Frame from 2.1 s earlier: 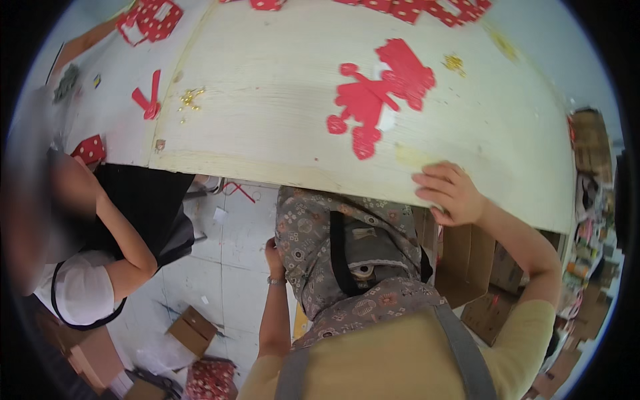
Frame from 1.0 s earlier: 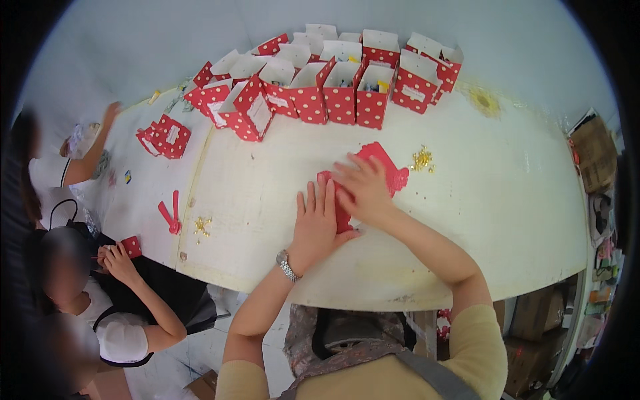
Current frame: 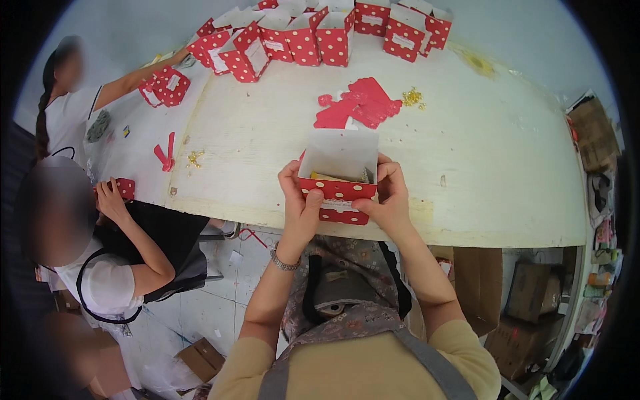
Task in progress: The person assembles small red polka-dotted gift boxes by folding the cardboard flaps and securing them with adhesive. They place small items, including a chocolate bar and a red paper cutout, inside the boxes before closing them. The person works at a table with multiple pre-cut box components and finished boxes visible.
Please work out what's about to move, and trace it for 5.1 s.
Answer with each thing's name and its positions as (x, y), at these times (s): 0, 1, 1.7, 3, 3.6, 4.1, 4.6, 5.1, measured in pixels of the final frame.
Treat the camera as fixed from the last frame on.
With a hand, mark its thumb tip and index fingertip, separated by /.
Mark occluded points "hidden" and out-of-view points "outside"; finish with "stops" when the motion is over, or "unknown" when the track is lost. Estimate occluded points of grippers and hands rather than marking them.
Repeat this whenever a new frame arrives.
red polka-dot gift box: (338, 180) (347, 204) (349, 212) (348, 206) (347, 201) (349, 202) (352, 203) (347, 198)
left hand: (319, 187)/(301, 162) (322, 173)/(331, 168) (331, 181)/(334, 166) (339, 183)/(332, 162) (346, 196)/(328, 169) (339, 223)/(343, 213) (335, 223)/(344, 214) (344, 223)/(346, 209)
right hand: (348, 203)/(377, 176) (365, 179)/(368, 159) (369, 190)/(363, 189) (374, 179)/(380, 167) (365, 191)/(369, 175) (363, 219)/(369, 210) (355, 219)/(365, 216) (383, 250)/(382, 248)

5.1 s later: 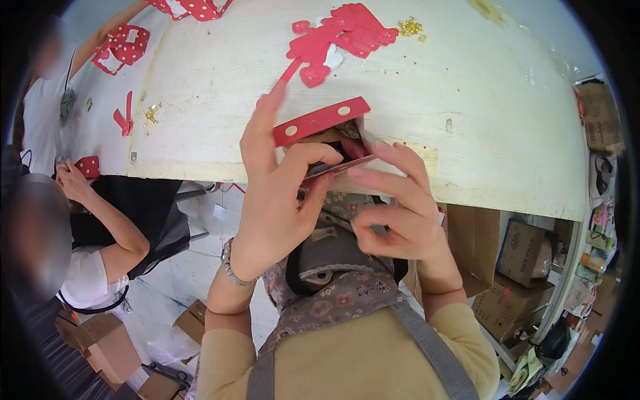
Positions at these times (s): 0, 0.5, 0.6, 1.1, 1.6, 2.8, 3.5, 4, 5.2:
red polka-dot gift box: (325, 142) (327, 146) (327, 152) (333, 164) (330, 172) (329, 130) (201, 170) (316, 140) (325, 145)
red paper strap with heart end: (287, 75) (287, 75) (287, 75) (287, 75) (287, 75) (287, 75) (278, 119) (312, 84) (314, 111)
left hand: (323, 176)/(324, 158) (291, 141)/(295, 133) (292, 135)/(300, 129) (299, 131)/(298, 131) (304, 138)/(300, 116) (301, 129)/(275, 100) (164, 163)/(157, 167) (296, 95)/(298, 84) (314, 130)/(309, 123)
right hand: (376, 211)/(375, 210) (357, 154)/(366, 125) (356, 146)/(359, 128) (359, 139)/(366, 142) (349, 138)/(346, 113) (340, 143)/(348, 109) (283, 189)/(276, 153) (339, 127)/(324, 105) (344, 145)/(339, 130)

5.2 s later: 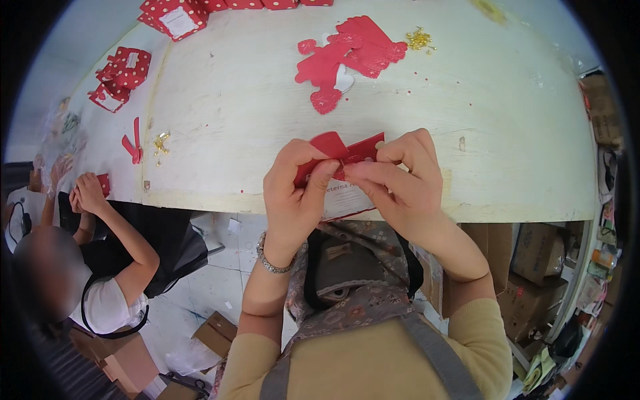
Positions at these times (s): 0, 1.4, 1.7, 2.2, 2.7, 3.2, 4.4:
red paper strap with heart end: (331, 148) (315, 182) (336, 170) (344, 172) (354, 167) (346, 188) (338, 201)
small gold split pin: (342, 163) hidden hidden (334, 195) (337, 196) hidden hidden
left hand: (332, 163)/(326, 158) (344, 188)/(333, 179) (344, 189)/(332, 183) (307, 177)/(326, 157) (307, 185)/(315, 176) (321, 201)/(328, 194) (327, 193)/(336, 190)
right hand: (361, 178)/(358, 168) (356, 197)/(361, 189) (351, 198)/(359, 180) (340, 199)/(350, 184) (340, 199)/(357, 182) (346, 202)/(350, 189) (354, 198)/(355, 186)

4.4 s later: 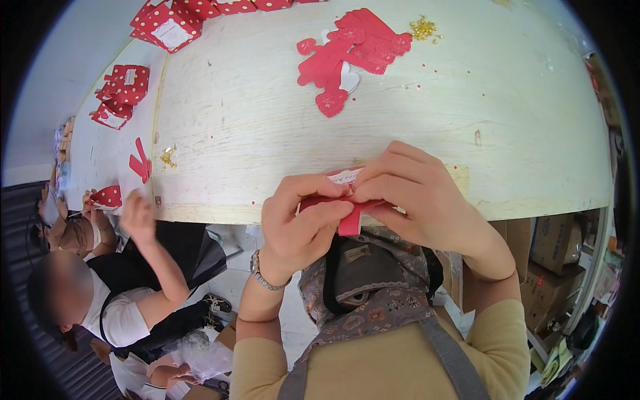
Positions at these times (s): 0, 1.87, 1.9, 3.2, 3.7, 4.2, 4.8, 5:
red polka-dot gift box: (342, 190) (363, 199) (364, 198) hidden hidden hidden hidden hidden
red polka-dot gift box: hidden hidden hidden outside (346, 182) (354, 194) (347, 186) (356, 183)
left hand: (339, 204)/(348, 202) (351, 211)/(348, 213) (351, 211)/(347, 212) (322, 175)/(306, 153) (347, 210)/(285, 170) (313, 191)/(316, 174) (309, 157)/(303, 147) (340, 153)/(334, 142)
right hand: (368, 208)/(368, 197) (397, 220)/(393, 209) (389, 217)/(388, 202) outside (375, 220)/(399, 169) (373, 186)/(390, 171) (361, 177)/(374, 158) (374, 162)/(386, 161)

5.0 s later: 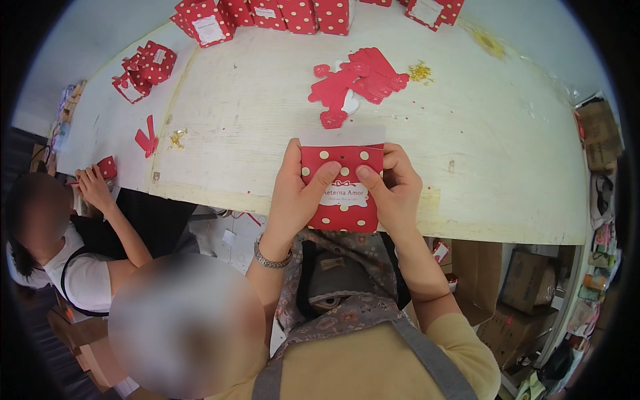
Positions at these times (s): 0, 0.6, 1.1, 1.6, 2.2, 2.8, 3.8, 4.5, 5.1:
red polka-dot gift box: (342, 184) (346, 181) (350, 187) (337, 189) (338, 195) (336, 167) (321, 161) (346, 164) (350, 168)
red paper strap with heart end: hidden hidden hidden hidden hidden hidden (332, 113) (344, 116) (347, 144)
small gold split pin: hidden hidden hidden hidden hidden hidden hidden (426, 75) (395, 88)
left hand: (333, 157)/(329, 149) (327, 155)/(322, 142) (330, 154)/(325, 141) (315, 149)/(318, 136) (324, 155)/(332, 151) (307, 144)/(298, 124) (304, 132)/(305, 128) (342, 144)/(334, 127) (344, 155)/(337, 151)
right hand: (359, 169)/(369, 170) (369, 157)/(366, 137) (374, 162)/(373, 150) (355, 157)/(350, 140) (363, 175)/(354, 173) (360, 164)/(364, 141) (372, 85)/(360, 81) (430, 82)/(427, 77) (397, 92)/(398, 90)

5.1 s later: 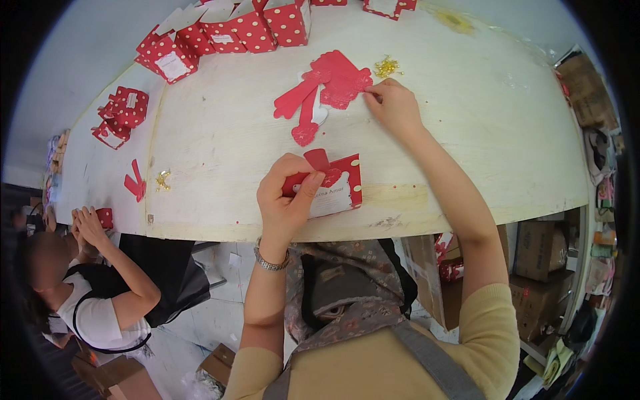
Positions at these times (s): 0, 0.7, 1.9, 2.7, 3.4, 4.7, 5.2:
red polka-dot gift box: (326, 187) (328, 190) (325, 187) (314, 184) (312, 185) (336, 212) (348, 205)
red paper strap with heart end: (319, 163) (339, 179) (341, 176) (304, 194) (299, 206) (327, 222) (344, 199)
small gold split pin: (365, 91) hidden (327, 184) hidden hidden hidden hidden
left hand: (319, 175)/(311, 172) (324, 179)/(319, 175) (320, 197)/(318, 186) (290, 192)/(296, 179) (295, 204)/(296, 196) (316, 216)/(314, 212) (323, 201)/(319, 201)
right hand: (368, 95)/(369, 92) (341, 191)/(346, 180) (333, 187)/(347, 169) (320, 208)/(335, 191) (320, 214)/(331, 193) (328, 221)/(331, 198) (344, 206)/(350, 186)

